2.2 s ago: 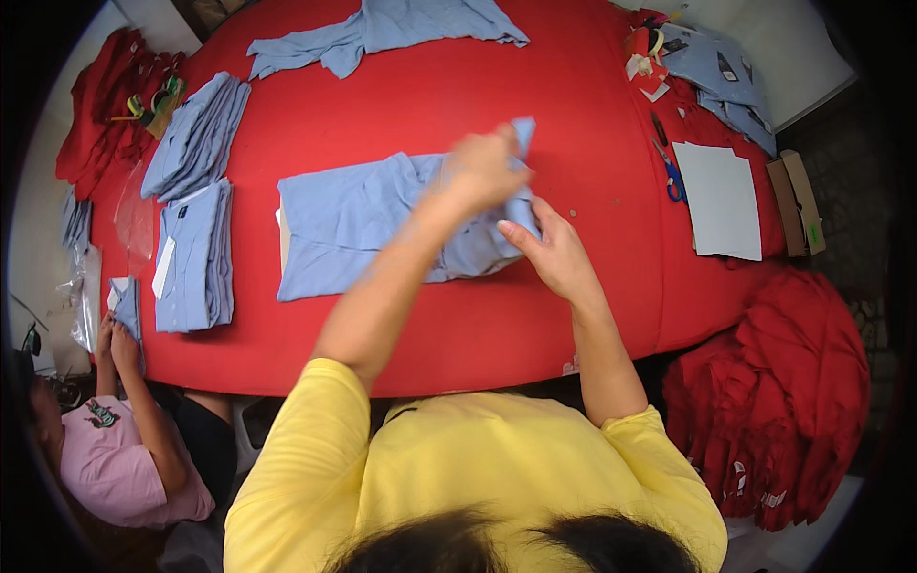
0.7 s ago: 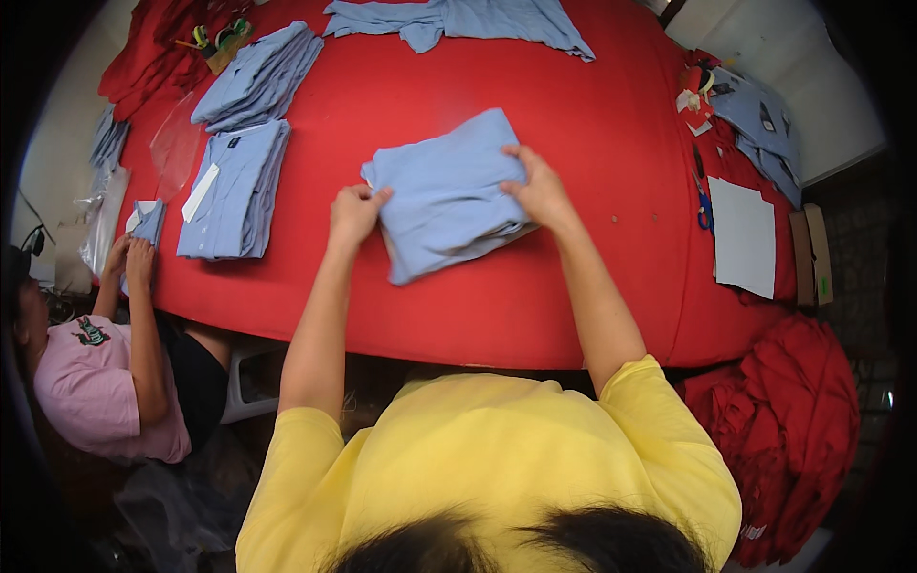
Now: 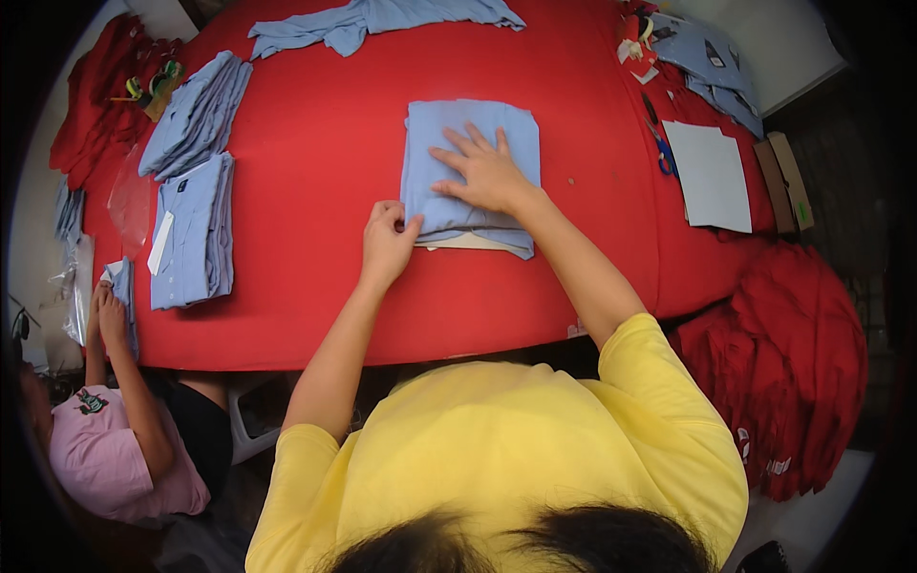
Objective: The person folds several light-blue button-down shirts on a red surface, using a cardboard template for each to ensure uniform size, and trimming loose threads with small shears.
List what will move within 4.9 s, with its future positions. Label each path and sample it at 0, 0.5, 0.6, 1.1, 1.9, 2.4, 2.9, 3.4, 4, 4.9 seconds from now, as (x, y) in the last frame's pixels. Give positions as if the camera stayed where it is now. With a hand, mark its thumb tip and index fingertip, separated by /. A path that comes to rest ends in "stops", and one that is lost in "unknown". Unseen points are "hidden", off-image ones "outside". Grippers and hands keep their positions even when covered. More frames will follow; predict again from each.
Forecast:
light-blue button-down shirt: (470, 172) (470, 179) (467, 183) (470, 193) (464, 193) (465, 195) (465, 191) (452, 210) (436, 246) (156, 229)
left hand: (419, 215)/(403, 219) (417, 222)/(409, 214) (414, 224)/(407, 219) (405, 218)/(402, 222) (410, 231)/(392, 232) (467, 256)/(488, 238) (444, 233)/(423, 206) (404, 232)/(396, 203) (387, 161)/(384, 162) (120, 187)/(122, 160)
right hand: (445, 181)/(445, 144) (523, 227)/(529, 219) (518, 226)/(525, 224) (514, 230)/(527, 234) (519, 247)/(527, 252) (518, 263)/(522, 262) (520, 244)/(539, 249) (529, 233)/(534, 208) (508, 170)/(508, 154) (195, 170)/(195, 131)

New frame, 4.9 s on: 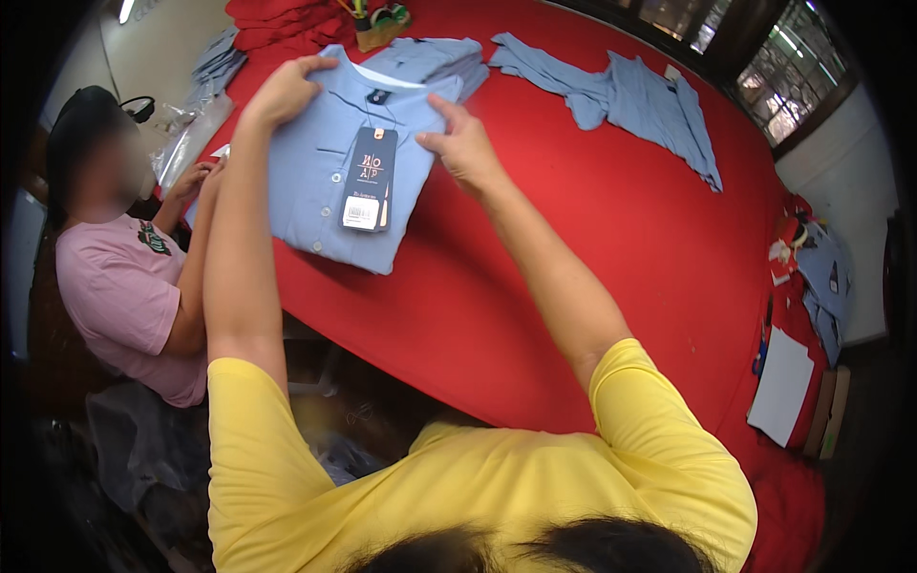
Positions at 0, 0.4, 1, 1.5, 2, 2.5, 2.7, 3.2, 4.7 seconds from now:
light-blue button-down shirt: (351, 169) (357, 189) (348, 185) stops
light-blue button-down shirt: (652, 107) (652, 107) (652, 107) (652, 107) (652, 105) (597, 235) (595, 241) (546, 347) (588, 311)
light-blue button-down shirt: hidden hidden hidden hidden hidden (588, 87) (596, 93) (741, 164) (741, 164)
left hand: (323, 92)/(338, 68) (321, 167)/(324, 156) (287, 253)/(288, 259) (468, 336)/(463, 311) (512, 316)/(507, 274) (517, 270)/(500, 234) (551, 278)/(540, 245) (502, 242)/(490, 229) (516, 157)/(520, 142)
right hand: (419, 143)/(433, 103) (410, 177)/(422, 143) (406, 166)/(419, 141) (556, 129)/(559, 113) (647, 130)/(650, 128) (649, 246)/(651, 236) (657, 278)/(657, 280) (649, 390)/(648, 380) (728, 257)/(727, 249)

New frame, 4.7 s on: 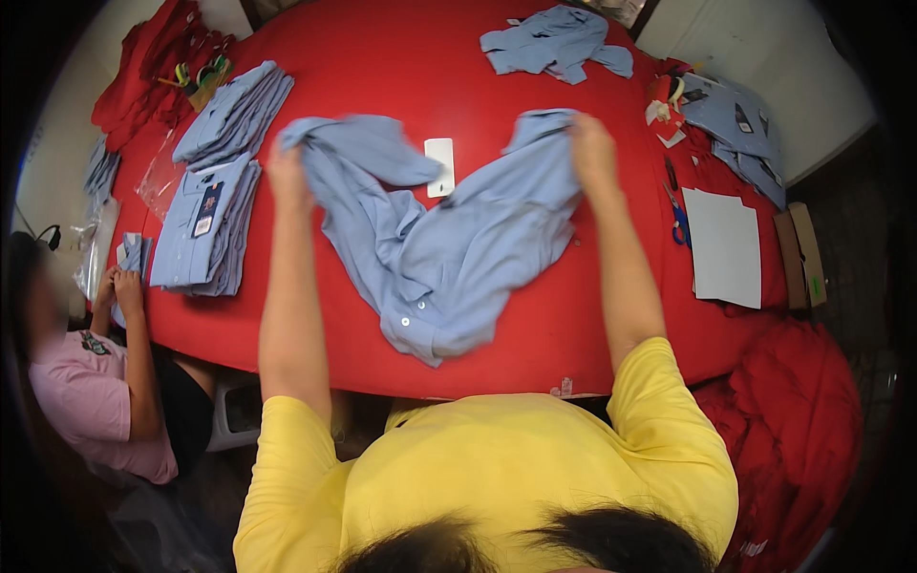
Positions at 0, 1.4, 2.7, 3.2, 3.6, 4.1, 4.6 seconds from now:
light-blue button-down shirt: (444, 251) (503, 463) (480, 253) (476, 242) (484, 234) (458, 255) (473, 284)
left hand: (303, 144)/(306, 130) (351, 433)/(360, 419) (368, 169)/(354, 144) (431, 136)/(427, 118) (389, 202)/(365, 178) (301, 300)/(281, 275) (312, 340)/(295, 345)
right hand: (571, 132)/(571, 126) (665, 469)/(660, 463) (572, 159)/(590, 143) unknown

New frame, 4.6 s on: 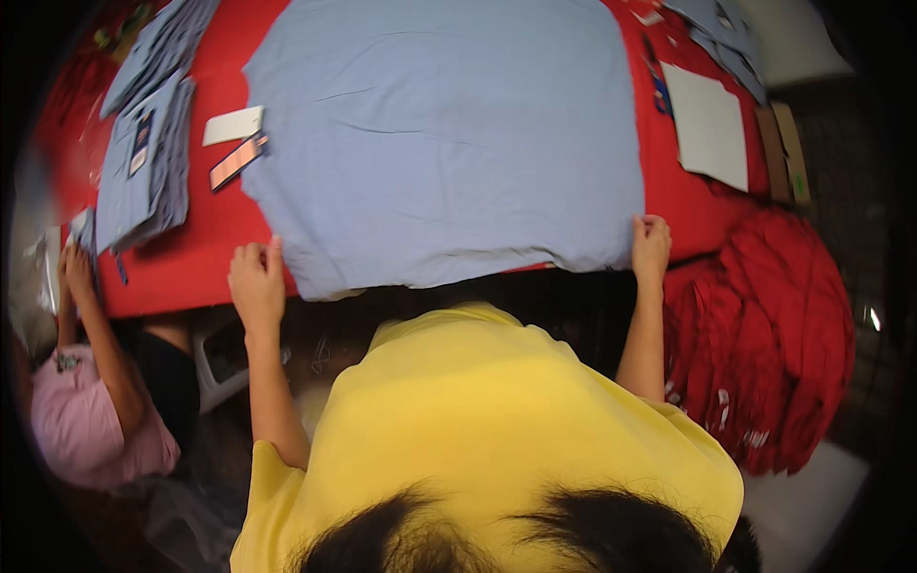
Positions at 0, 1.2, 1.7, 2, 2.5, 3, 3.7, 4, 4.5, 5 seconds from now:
light-blue button-down shirt: (451, 150) (452, 129) (444, 122) (446, 113) (461, 107) (461, 107) (461, 107) (461, 107) (461, 107) (458, 97)
cardboard template sheet: (706, 126) (706, 126) (706, 126) (706, 126) (714, 127) (696, 86) (318, 105) stops
left hand: (276, 242)/(258, 255) (279, 202)/(273, 177) (271, 75)/(262, 59) (244, 89)/(238, 79) (232, 94)/(224, 75) (258, 97)/(251, 79) (237, 198)/(221, 179) (335, 130)/(332, 104) (315, 104)/(291, 86) (324, 111)/(289, 88)
right hand: (636, 219)/(647, 219) (605, 194)/(632, 180) (596, 41)/(600, 27) (598, 11)/(597, 0) (674, 141)/(691, 125) (704, 105)/(701, 92) (352, 44)/(352, 43) (352, 51)/(351, 51) (350, 57)/(346, 53) outside

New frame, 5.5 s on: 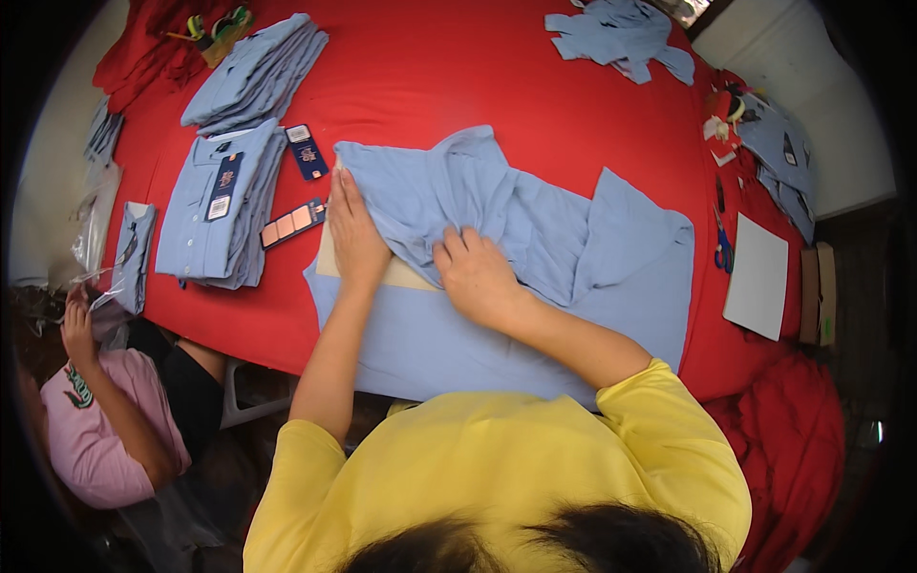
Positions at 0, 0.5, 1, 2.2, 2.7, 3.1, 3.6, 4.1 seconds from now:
light-blue button-down shirt: (523, 265) (521, 285) (537, 284) (506, 294) (505, 299) (520, 285) (521, 285) (518, 295)
cardboard template sheet: (394, 272) (340, 223) stops
left hand: (381, 212)/(343, 172) (371, 225)/(392, 201) (396, 240)/(392, 208) (377, 241)/(378, 238) (379, 233)/(382, 229) (388, 268)/(406, 240) (542, 372)/(531, 346) (546, 417)/(540, 388)
right hand: (439, 284)/(441, 241) (633, 189)/(622, 176) (692, 287)/(700, 271) (538, 475)/(545, 466) (549, 461)/(530, 457) (596, 367)/(597, 353) (544, 402)/(554, 391) (542, 424)/(543, 385)

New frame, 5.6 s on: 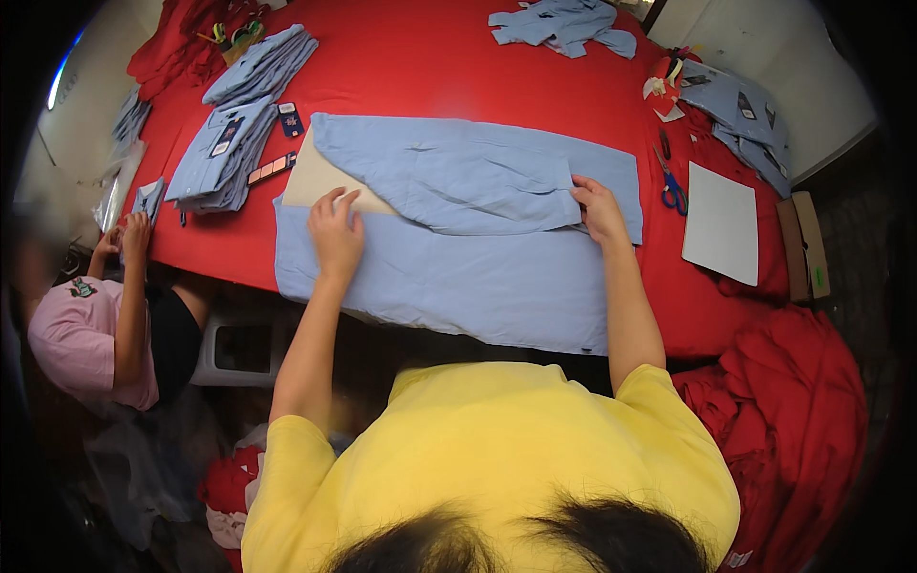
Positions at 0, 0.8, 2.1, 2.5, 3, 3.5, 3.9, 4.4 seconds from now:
light-blue button-down shirt: (466, 222) (463, 229) (458, 219) (458, 216) (438, 207) (446, 205) (440, 195) (438, 199)
left hand: (360, 211)/(357, 191) (447, 210)/(438, 177) (416, 151)/(405, 149) (418, 157)/(423, 151) (398, 144)/(391, 153) (401, 140)/(397, 131) (418, 137)/(412, 123) (420, 153)/(417, 157)
right hand: (571, 187)/(567, 178) (490, 217)/(505, 223) (446, 227)/(446, 214) (489, 202)/(492, 205) (518, 184)/(506, 181) (505, 161)/(504, 165) (453, 156)/(453, 152) (430, 150)/(433, 158)

